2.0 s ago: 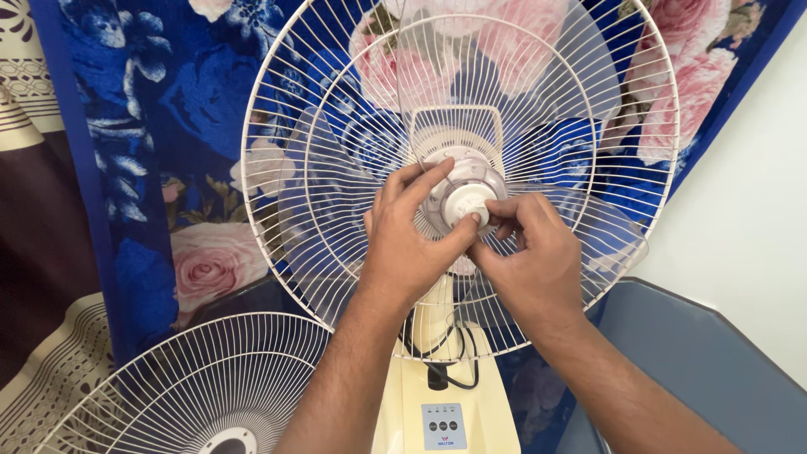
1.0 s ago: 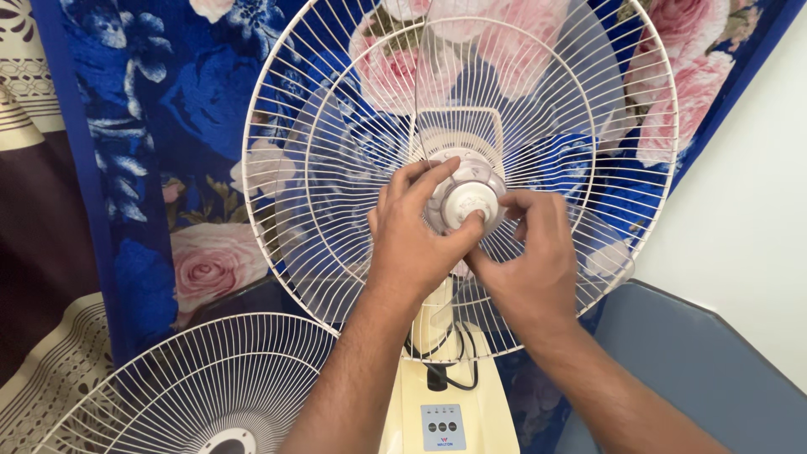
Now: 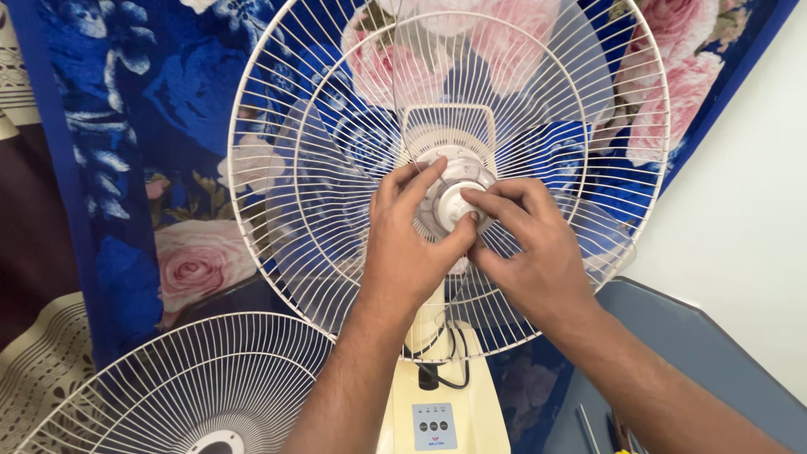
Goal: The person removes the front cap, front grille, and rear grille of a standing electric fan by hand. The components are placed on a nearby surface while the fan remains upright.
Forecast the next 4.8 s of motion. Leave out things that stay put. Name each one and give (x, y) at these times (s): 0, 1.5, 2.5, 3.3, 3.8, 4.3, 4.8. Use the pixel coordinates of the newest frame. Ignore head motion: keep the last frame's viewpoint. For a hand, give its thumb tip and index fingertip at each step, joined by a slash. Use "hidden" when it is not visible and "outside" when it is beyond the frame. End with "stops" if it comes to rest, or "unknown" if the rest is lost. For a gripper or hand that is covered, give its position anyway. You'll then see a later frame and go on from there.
left hand: (469, 222)/(444, 162) (452, 211)/(439, 164) (460, 218)/(443, 163) (455, 216)/(440, 164) (453, 215)/(441, 163) (442, 214)/(440, 165) (446, 224)/(443, 165)
right hand: (470, 247)/(467, 193) (450, 220)/(486, 228) (491, 190)/(464, 231) (464, 237)/(476, 187) (457, 232)/(459, 193) (446, 219)/(480, 215) (457, 199)/(481, 209)

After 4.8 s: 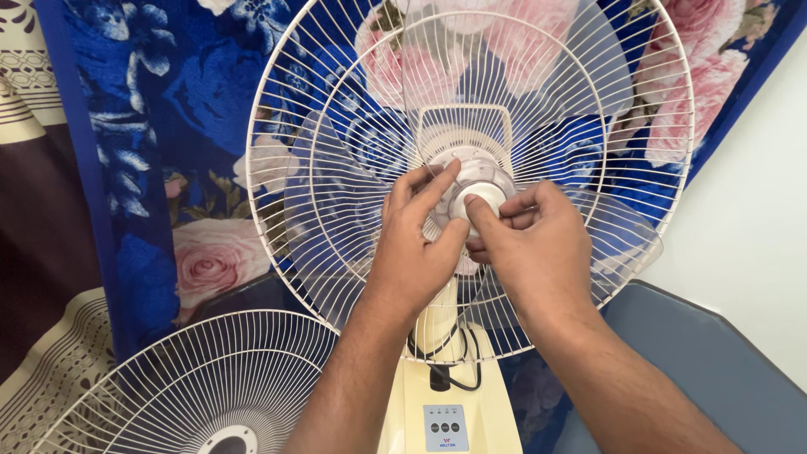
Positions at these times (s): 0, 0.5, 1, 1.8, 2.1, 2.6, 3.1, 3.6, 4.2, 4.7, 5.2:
left hand: (460, 225)/(458, 165) (482, 227)/(461, 164) (483, 223)/(461, 165) (481, 224)/(457, 165) (480, 222)/(457, 164) (468, 221)/(456, 161) (468, 228)/(458, 162) (477, 227)/(459, 162) stops
right hand: (472, 200)/(496, 210) (491, 201)/(497, 218) (498, 207)/(481, 227) (474, 248)/(468, 205) (475, 248)/(470, 199) (471, 232)/(490, 203) (467, 209)/(498, 224) (483, 203)/(483, 219) (497, 206)/(464, 221) (482, 247)/(496, 180) (471, 239)/(470, 202)

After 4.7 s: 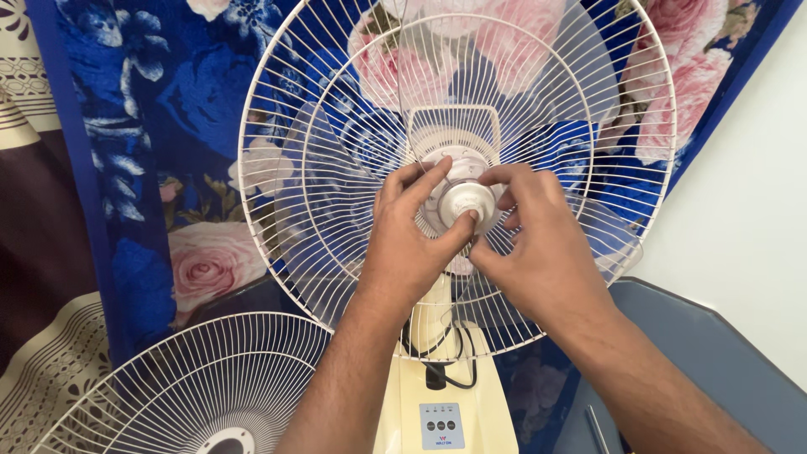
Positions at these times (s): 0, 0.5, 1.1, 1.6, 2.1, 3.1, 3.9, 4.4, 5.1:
left hand: (475, 221)/(450, 161) (471, 220)/(448, 161) (452, 210)/(448, 163) (466, 230)/(450, 164) (469, 224)/(451, 161) stops
right hand: (474, 245)/(487, 178) (463, 237)/(461, 200) (460, 219)/(482, 206) (464, 200)/(480, 214) (475, 202)/(475, 214) (491, 218)/(479, 189) (466, 238)/(471, 199) (462, 223)/(485, 213) (444, 207)/(483, 232)

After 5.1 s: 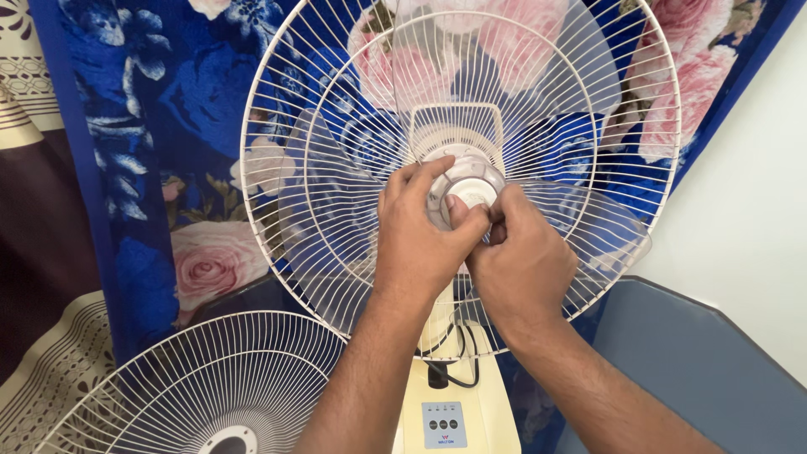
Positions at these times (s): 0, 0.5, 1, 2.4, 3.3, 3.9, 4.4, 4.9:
right hand: (452, 204)/(492, 229) (457, 254)/(497, 214) (466, 245)/(469, 195) (467, 234)/(486, 197) (453, 205)/(497, 226) (467, 240)/(504, 193) (479, 253)/(475, 188) (468, 249)/(475, 193)

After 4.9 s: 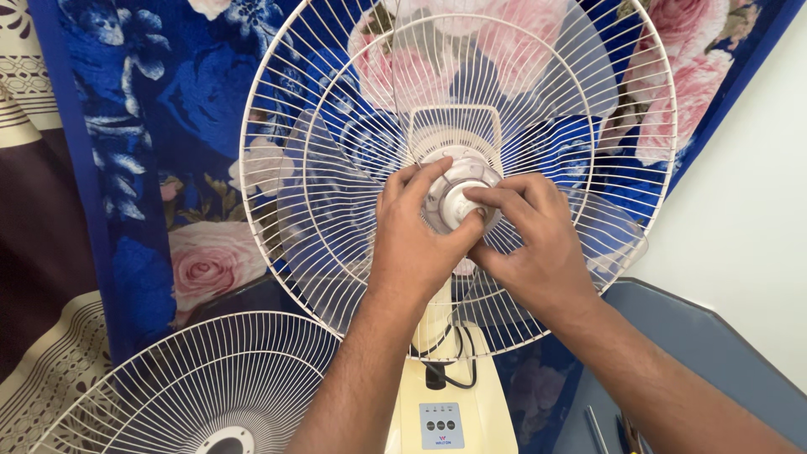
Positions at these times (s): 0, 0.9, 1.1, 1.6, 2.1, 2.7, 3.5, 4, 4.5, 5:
right hand: (465, 249)/(471, 194) (448, 212)/(491, 216) (443, 209)/(490, 229) (444, 223)/(498, 228) (473, 251)/(483, 184) (470, 242)/(470, 193) (451, 214)/(488, 209) (444, 205)/(491, 230) (438, 219)/(496, 227) (462, 257)/(477, 185)

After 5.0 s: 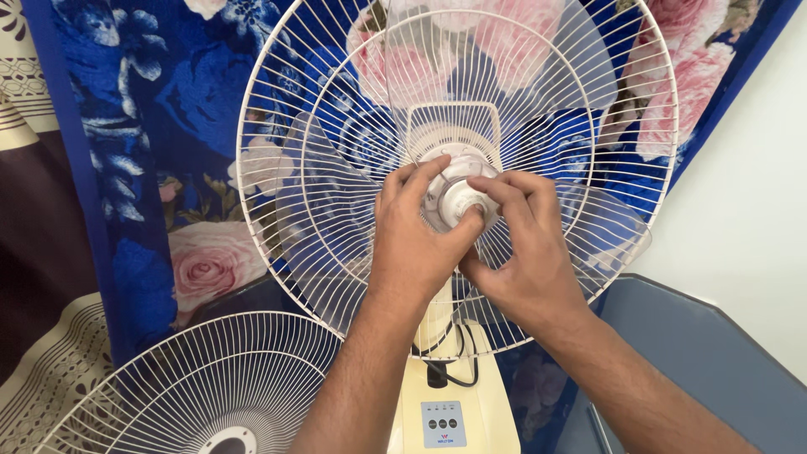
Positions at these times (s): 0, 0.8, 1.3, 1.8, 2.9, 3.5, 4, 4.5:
right hand: (461, 254)/(476, 181) (469, 244)/(470, 191) (457, 224)/(489, 201) (442, 209)/(491, 218) (477, 250)/(471, 187) (469, 244)/(467, 188) (461, 236)/(480, 191) (452, 218)/(493, 205)

